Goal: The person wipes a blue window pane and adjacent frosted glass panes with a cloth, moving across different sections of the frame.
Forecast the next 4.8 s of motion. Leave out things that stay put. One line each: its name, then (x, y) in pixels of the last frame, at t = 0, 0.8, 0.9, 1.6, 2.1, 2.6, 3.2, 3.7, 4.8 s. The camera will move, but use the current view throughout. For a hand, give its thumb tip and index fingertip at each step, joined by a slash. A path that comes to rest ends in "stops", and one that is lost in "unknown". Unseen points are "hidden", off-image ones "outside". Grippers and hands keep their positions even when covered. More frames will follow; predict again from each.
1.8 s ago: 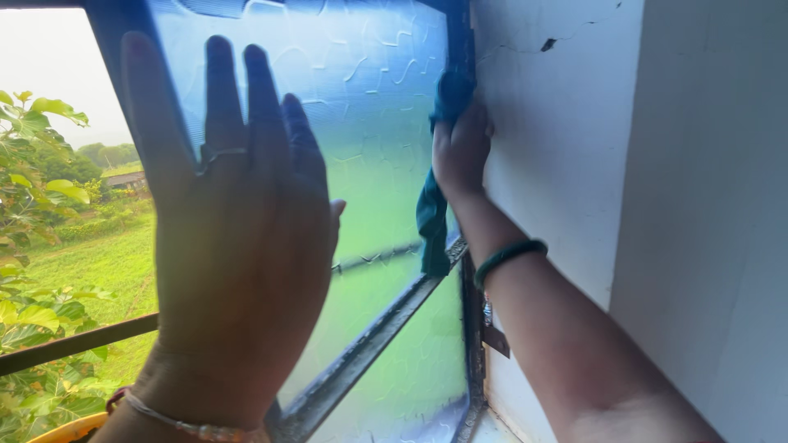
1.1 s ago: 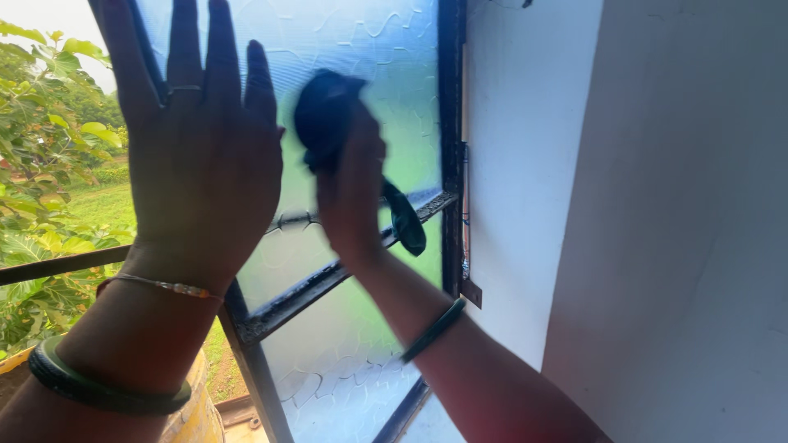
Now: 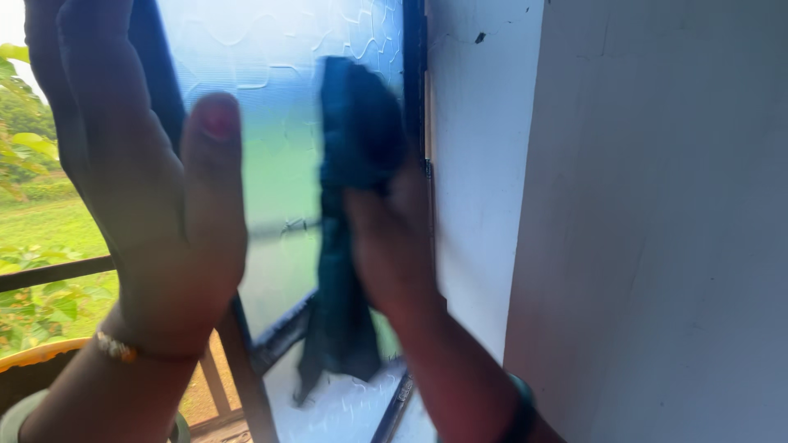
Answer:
teal cleaning cloth: (351, 178) (662, 213) (681, 192) (581, 209) (545, 163) (455, 199) (581, 146) (457, 111) (410, 214)
brown-framed frosted glass window panel: (295, 185) (453, 220) (464, 223) (541, 251) (546, 272) (548, 281) stops
right hand: (333, 161)/(335, 121) (660, 263)/(650, 242) (646, 259)/(650, 234) (609, 244)/(590, 202) (565, 181)/(559, 140) (457, 217)/(447, 181) (579, 164)/(594, 107) (476, 111)/(464, 67) (418, 218)/(414, 194)

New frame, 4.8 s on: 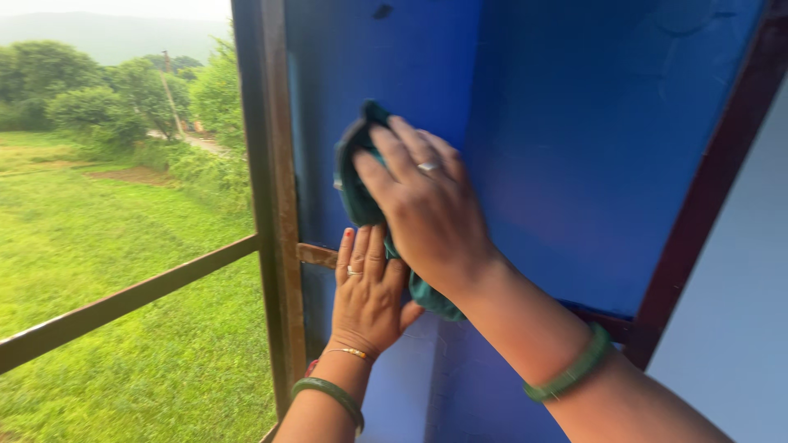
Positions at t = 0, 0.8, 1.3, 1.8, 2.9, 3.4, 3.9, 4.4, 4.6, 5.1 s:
teal cleaning cloth: (363, 178) (561, 158) (454, 214) (528, 275) (433, 325) (423, 345) (456, 372) (444, 360) (450, 325) (535, 354)
brown-framed frosted glass window panel: (505, 209) (505, 209) (505, 209) (505, 209) (505, 209) (505, 209) (505, 209) (467, 278) (470, 283) (471, 283)
left hand: (434, 293)/(405, 235) (430, 289)/(393, 221) (424, 287)/(391, 222) (421, 283)/(388, 220) (390, 321)/(371, 255) (433, 421)/(406, 358) (488, 437)/(434, 368) (508, 410)/(450, 350) (535, 385)/(473, 330) (578, 421)/(582, 379)
right hand: (379, 183)/(362, 151) (581, 178)/(587, 122) (466, 240)/(451, 196) (517, 298)/(529, 271) (426, 345)/(412, 325) (416, 374)/(424, 348) (541, 367)/(548, 350) (614, 304)/(641, 308) (616, 308)/(654, 289) (600, 290)/(694, 266)

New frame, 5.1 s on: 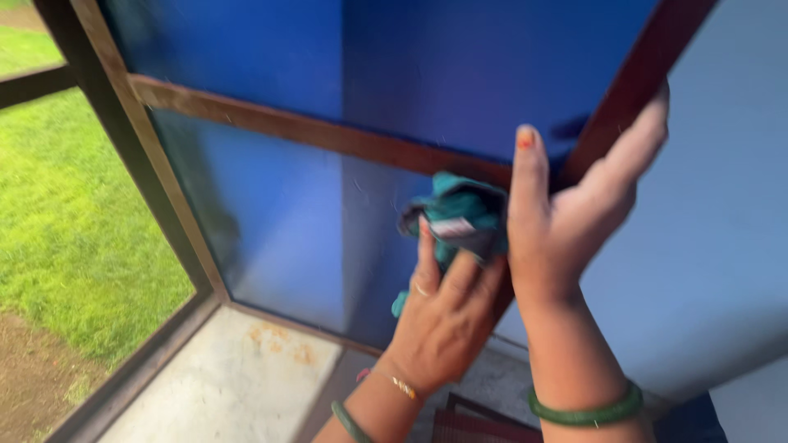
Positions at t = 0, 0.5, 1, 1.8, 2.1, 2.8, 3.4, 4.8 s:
teal cleaning cloth: (453, 221) (264, 192) (333, 215) (258, 199) (226, 207) (394, 249) (345, 261) (427, 346)
brown-framed frosted glass window panel: (369, 135) (370, 143) (371, 143) (375, 144) (382, 146) (389, 149) (385, 164) (379, 135)
left hand: (490, 288)/(499, 246) (326, 229)/(266, 189) (388, 250)/(343, 216) (316, 216)/(248, 188) (275, 219)/(207, 197) (448, 293)/(421, 252) (372, 300)/(367, 258) (430, 368)/(434, 349)
right hand: (527, 135)/(655, 91) (522, 146)/(638, 95) (527, 151)/(635, 101) (524, 171)/(641, 125) (529, 177)/(635, 136) (531, 173)/(638, 133) (530, 175)/(633, 134) (524, 180)/(633, 142)

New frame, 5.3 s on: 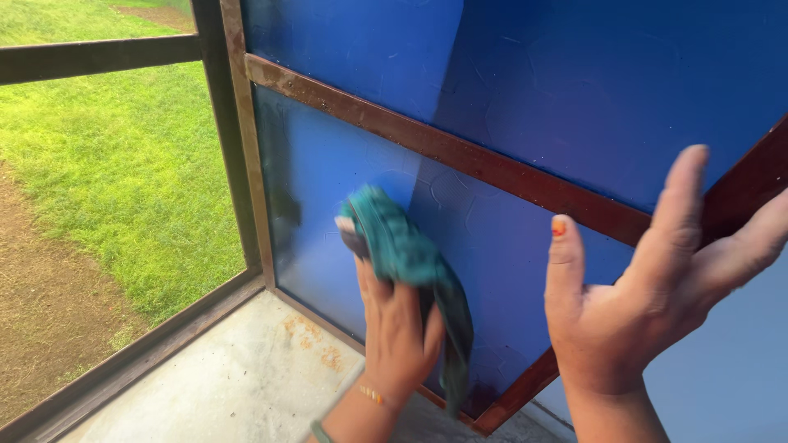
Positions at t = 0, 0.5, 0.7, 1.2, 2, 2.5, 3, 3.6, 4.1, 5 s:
teal cleaning cloth: (400, 252) (314, 212) (309, 253) (382, 331) (478, 392) (333, 293) (402, 247) (385, 236) (374, 114) (482, 198)
brown-framed frosted glass window panel: (462, 148) (458, 152) (452, 159) (454, 158) (457, 160) (454, 166) (456, 156) (471, 147) (493, 143) (506, 122)
left hand: (443, 300)/(423, 249) (347, 236)/(298, 194) (337, 268)/(288, 232) (419, 359)/(380, 321) (473, 436)/(484, 415) (387, 324)/(346, 287) (475, 340)/(413, 237) (452, 291)/(403, 227) (468, 183)/(382, 104) (494, 271)/(509, 211)
right hand: (561, 227)/(700, 167) (550, 244)/(597, 190) (561, 249)/(607, 197) (577, 260)/(607, 205) (573, 256)/(600, 204) (585, 264)/(609, 212) (584, 269)/(612, 219) (562, 250)/(596, 196) (567, 257)/(593, 206) (580, 255)/(603, 211)

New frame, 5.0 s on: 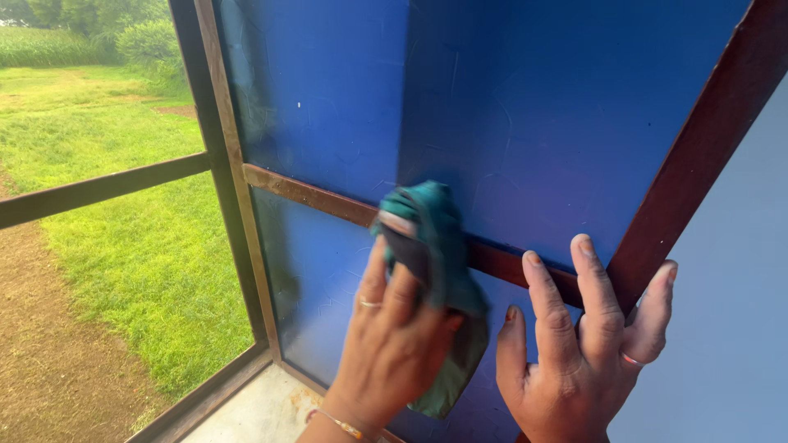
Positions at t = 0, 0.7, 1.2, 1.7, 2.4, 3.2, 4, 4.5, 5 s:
teal cleaning cloth: (433, 258) (492, 219) (421, 234) (297, 266) (436, 331) (317, 275) (364, 307) (288, 294) (353, 340)
brown-framed frosted glass window panel: (443, 197) (435, 199) (431, 205) (420, 209) (402, 205) (405, 213) (413, 231) (408, 225) (406, 225)
left hand: (453, 320)/(455, 268) (510, 299)/(531, 252) (450, 299)/(446, 248) (326, 275)/(283, 240) (457, 394)/(458, 368) (368, 330)/(340, 285) (382, 363)/(380, 321) (330, 338)/(303, 294) (397, 389)/(371, 341)
right hand: (519, 301)/(529, 263) (505, 297)/(545, 266) (509, 299)/(559, 260) (505, 302)/(546, 257) (483, 306)/(510, 256) (484, 300)/(512, 256) (477, 301)/(508, 256) (483, 309)/(514, 259) (483, 305)/(512, 256)

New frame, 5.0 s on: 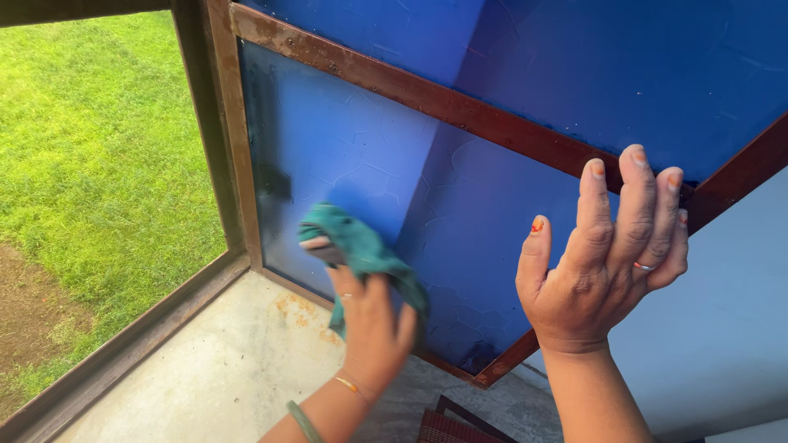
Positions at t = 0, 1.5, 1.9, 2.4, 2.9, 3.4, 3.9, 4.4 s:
teal cleaning cloth: (363, 256) (362, 217) (475, 302) (380, 269) (280, 221) (340, 227) (436, 270) (310, 179)
brown-framed frosted glass window panel: (462, 123) (454, 163) (452, 180) (446, 184) (444, 181) (444, 177) (439, 171) (452, 163)
left hand: (411, 304)/(385, 257) (416, 274)/(400, 226) (468, 354)/(497, 335) (374, 322)/(388, 302) (324, 273)/(304, 231) (407, 289)/(380, 241) (443, 324)/(451, 295) (386, 234)/(335, 185)
right hand: (547, 220)/(597, 165) (550, 224)/(606, 168) (554, 221)/(611, 165) (559, 222)/(616, 169) (561, 221)/(618, 164) (559, 224)/(618, 171) (554, 222)/(610, 162) (554, 226)/(608, 167)

